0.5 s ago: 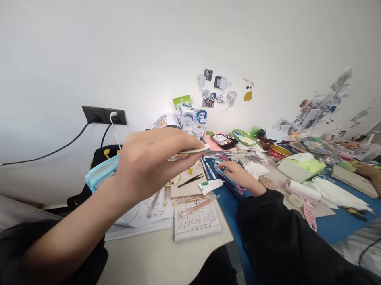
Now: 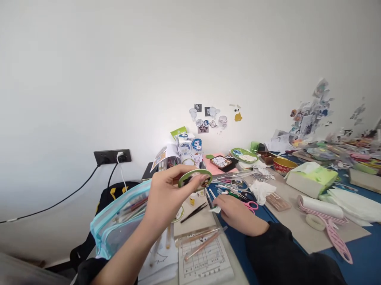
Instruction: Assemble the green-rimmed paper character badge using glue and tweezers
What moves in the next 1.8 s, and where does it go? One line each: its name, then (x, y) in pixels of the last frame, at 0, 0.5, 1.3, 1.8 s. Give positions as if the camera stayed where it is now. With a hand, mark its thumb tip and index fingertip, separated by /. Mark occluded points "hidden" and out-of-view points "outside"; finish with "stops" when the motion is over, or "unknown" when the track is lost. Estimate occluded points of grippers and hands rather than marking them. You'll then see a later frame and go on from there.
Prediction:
green-rimmed paper character badge: (195, 178) (196, 184) (205, 187) (205, 188)
white and green glue tube: (217, 209) (266, 145) (277, 170) (277, 168)
left hand: (205, 175)/(204, 177) (200, 172)/(198, 177) (211, 191)/(217, 184) (212, 191)/(217, 186)
right hand: (213, 209)/(211, 207) (279, 119)/(271, 149) (346, 125)/(283, 172) (335, 116)/(284, 173)

